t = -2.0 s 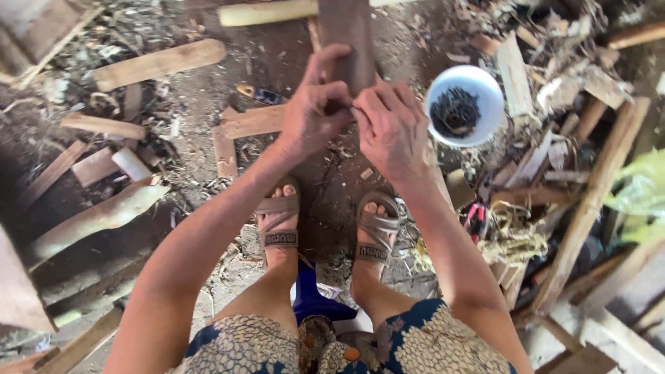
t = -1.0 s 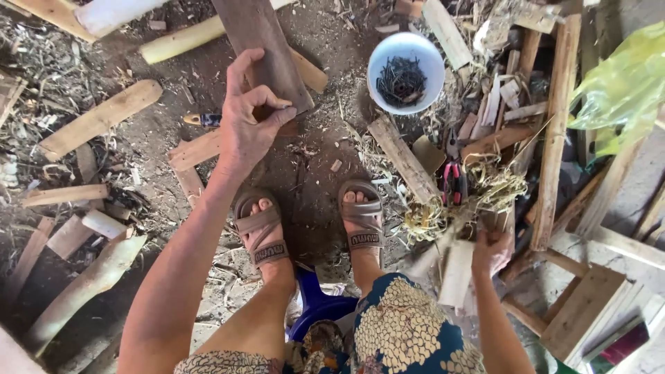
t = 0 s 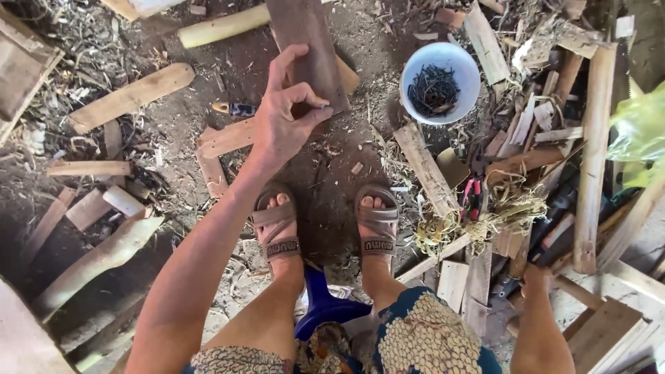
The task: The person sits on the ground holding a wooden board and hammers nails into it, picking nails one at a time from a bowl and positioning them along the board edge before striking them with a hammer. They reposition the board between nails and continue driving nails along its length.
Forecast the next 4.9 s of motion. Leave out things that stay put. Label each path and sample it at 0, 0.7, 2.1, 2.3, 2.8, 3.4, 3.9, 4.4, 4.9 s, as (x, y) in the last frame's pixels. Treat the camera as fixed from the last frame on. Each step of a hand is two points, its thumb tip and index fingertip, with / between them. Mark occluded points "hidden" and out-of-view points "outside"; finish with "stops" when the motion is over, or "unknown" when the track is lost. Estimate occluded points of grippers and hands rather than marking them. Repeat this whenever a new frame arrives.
dark wooden board: (306, 44) (306, 47) (303, 40) (303, 40) (303, 37) (303, 37) (303, 41) (293, 22) (295, 18)
claw hammer: (556, 233) (556, 233) (556, 233) (556, 233) (556, 233) (574, 266) (528, 249) (440, 162) (425, 132)
brown square piece: (451, 167) (451, 167) (462, 166) (482, 121) (446, 87) stops
right hand: (528, 259)/(544, 260) (521, 232)/(536, 233) (487, 164)/(490, 166) (510, 131)/(512, 132) (575, 242)/(588, 254) (566, 275)/(588, 294) (509, 266)/(508, 269) (435, 169)/(430, 169) (423, 143)/(430, 138)

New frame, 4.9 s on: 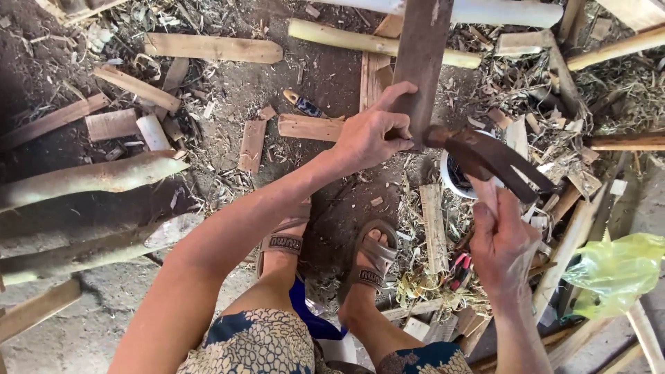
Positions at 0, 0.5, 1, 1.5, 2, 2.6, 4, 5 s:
dark wooden board: (422, 62) (423, 64) (427, 66) (427, 67) (430, 71) (429, 70) (421, 70) (418, 81)
claw hammer: (486, 195) (464, 187) (463, 189) (488, 199) (474, 198) (400, 234) (432, 220) (432, 220)
flat tan wooden slat: (434, 122) (434, 122) (434, 122) (434, 122) (434, 122) (434, 122) (434, 122) (400, 115)
left hand: (408, 143)/(396, 143) (410, 143)/(406, 141) (411, 144)/(416, 134) (417, 149)/(414, 142) (412, 143)/(415, 138) (408, 135)/(417, 131) (391, 134)/(408, 130) (384, 147)/(404, 144)
right hand: (483, 203)/(486, 201) (461, 192)/(466, 202) (456, 193)/(465, 188) (483, 202)/(484, 192) (472, 202)/(472, 196) (400, 238)/(393, 243) (399, 130)/(398, 117) (387, 144)/(383, 131)

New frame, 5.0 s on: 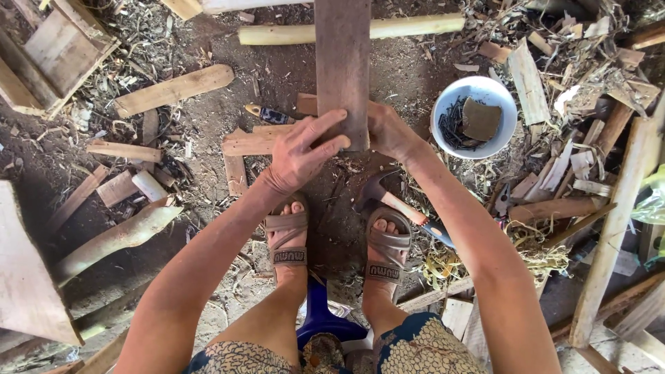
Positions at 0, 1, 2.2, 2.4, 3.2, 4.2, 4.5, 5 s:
claw hammer: (406, 210) (406, 210) (406, 210) (406, 210) (406, 210) (414, 218) (416, 216) (435, 174)
short pale wooden stick: hidden (368, 95) (364, 149) hidden hidden hidden hidden hidden
flat tan wooden slat: (338, 107) (384, 60) stops
left hand: (335, 146)/(347, 139) (335, 146)/(345, 143) (329, 159)/(343, 153) (336, 144)/(348, 137) (339, 148)/(344, 139) (350, 149)/(353, 143) (350, 149)/(351, 143) (343, 148)/(348, 145)
right hand: (344, 138)/(338, 125) (362, 108)/(371, 92) (353, 148)/(346, 126) (363, 146)/(344, 112) (338, 141)/(347, 138) (380, 208)/(399, 187) (383, 199)/(394, 187) (417, 180)/(417, 170)

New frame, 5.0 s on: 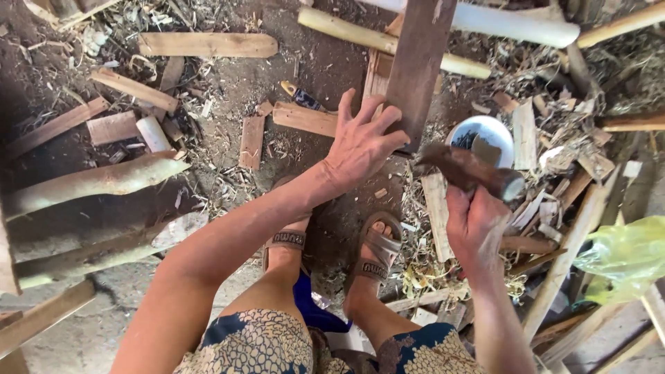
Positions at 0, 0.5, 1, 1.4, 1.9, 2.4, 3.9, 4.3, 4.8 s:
claw hammer: (473, 185) (460, 224) (471, 198) (470, 195) (469, 195) (477, 197) (454, 194) (483, 207) (445, 192)
left hand: (392, 143)/(399, 142) (393, 143)/(400, 143) (394, 141)/(398, 143) (395, 147)/(401, 143) (398, 145)/(402, 140) (396, 147)/(401, 140) (383, 169)/(402, 105) (385, 159)/(403, 114) (385, 159)/(406, 116)
right hand: (459, 186)/(457, 178) (461, 198)/(451, 186) (449, 173)/(445, 163) (447, 172)/(454, 162) (447, 178)/(451, 168) (457, 170)/(465, 158) (438, 180)/(447, 167) (470, 193)/(462, 178) (444, 162)/(442, 152)

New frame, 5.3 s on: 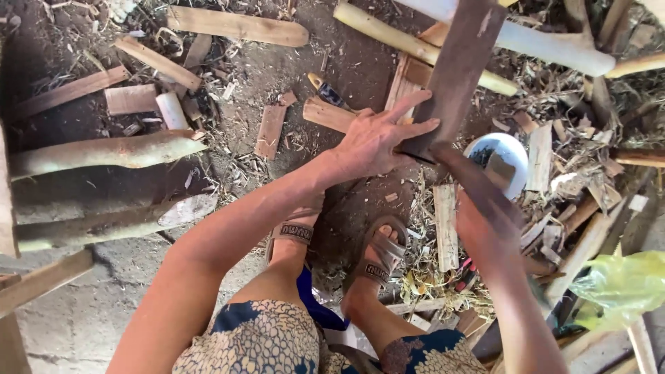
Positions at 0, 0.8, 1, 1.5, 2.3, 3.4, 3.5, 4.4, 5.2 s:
dark wooden board: (459, 75) (455, 65) (454, 68) (452, 70) (456, 66) (448, 72) (450, 73) (454, 83) (446, 84)
claw hammer: (488, 208) (435, 235) (444, 234) (445, 216) (445, 216) (445, 216) (445, 216) (459, 237) (514, 239)
short pale wooden stick: hidden (474, 116) (474, 116) (474, 116) (494, 92) hidden hidden hidden (362, 141)
left hand: (406, 164)/(434, 125) (418, 149)/(413, 86) (426, 132)/(418, 103) (438, 120)/(411, 126) (434, 115)/(406, 117) (422, 124)/(394, 127) (423, 124)/(391, 128) (424, 138)/(390, 133) (423, 134)/(389, 127)
right hand: (485, 196)/(483, 174) (414, 212)/(419, 201) (410, 209)/(415, 198) (452, 110)/(446, 122) (460, 98)/(468, 93) (404, 131)/(396, 123) (404, 134)/(398, 125) (449, 228)/(449, 225) (499, 231)/(495, 231)

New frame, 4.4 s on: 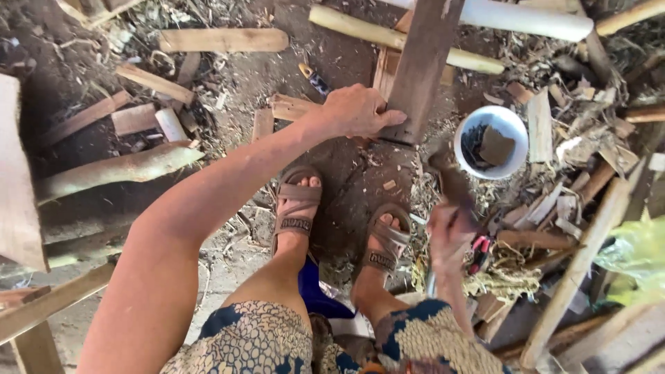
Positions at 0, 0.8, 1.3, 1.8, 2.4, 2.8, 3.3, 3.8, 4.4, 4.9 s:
dark wooden board: (424, 62) (416, 64) (419, 55) (412, 44) (389, 62) (384, 67) (386, 75) (388, 77) (402, 82) (404, 79)
claw hammer: (449, 213) (501, 206) (413, 210) stops
short pale wooden stick: hidden (342, 129) (342, 129) (337, 160) (421, 128) (388, 126) hidden hidden hidden hidden
left hand: (402, 119)/(372, 120) (401, 115)/(370, 114) (399, 114)/(364, 132) (390, 114)/(356, 128) (362, 116)/(325, 124) (358, 124)/(320, 124) (359, 140)/(316, 129) (369, 141)/(349, 118) (355, 156)/(330, 138) (353, 159)/(325, 134)
right hand: (441, 206)/(442, 204) (484, 200)/(483, 201) (368, 185)/(370, 162) (337, 217)/(343, 196) (394, 141)/(404, 117) (384, 139)/(383, 120) (385, 145)/(384, 133) (377, 143)/(379, 131) (368, 171)/(383, 113) (356, 151)/(371, 130)

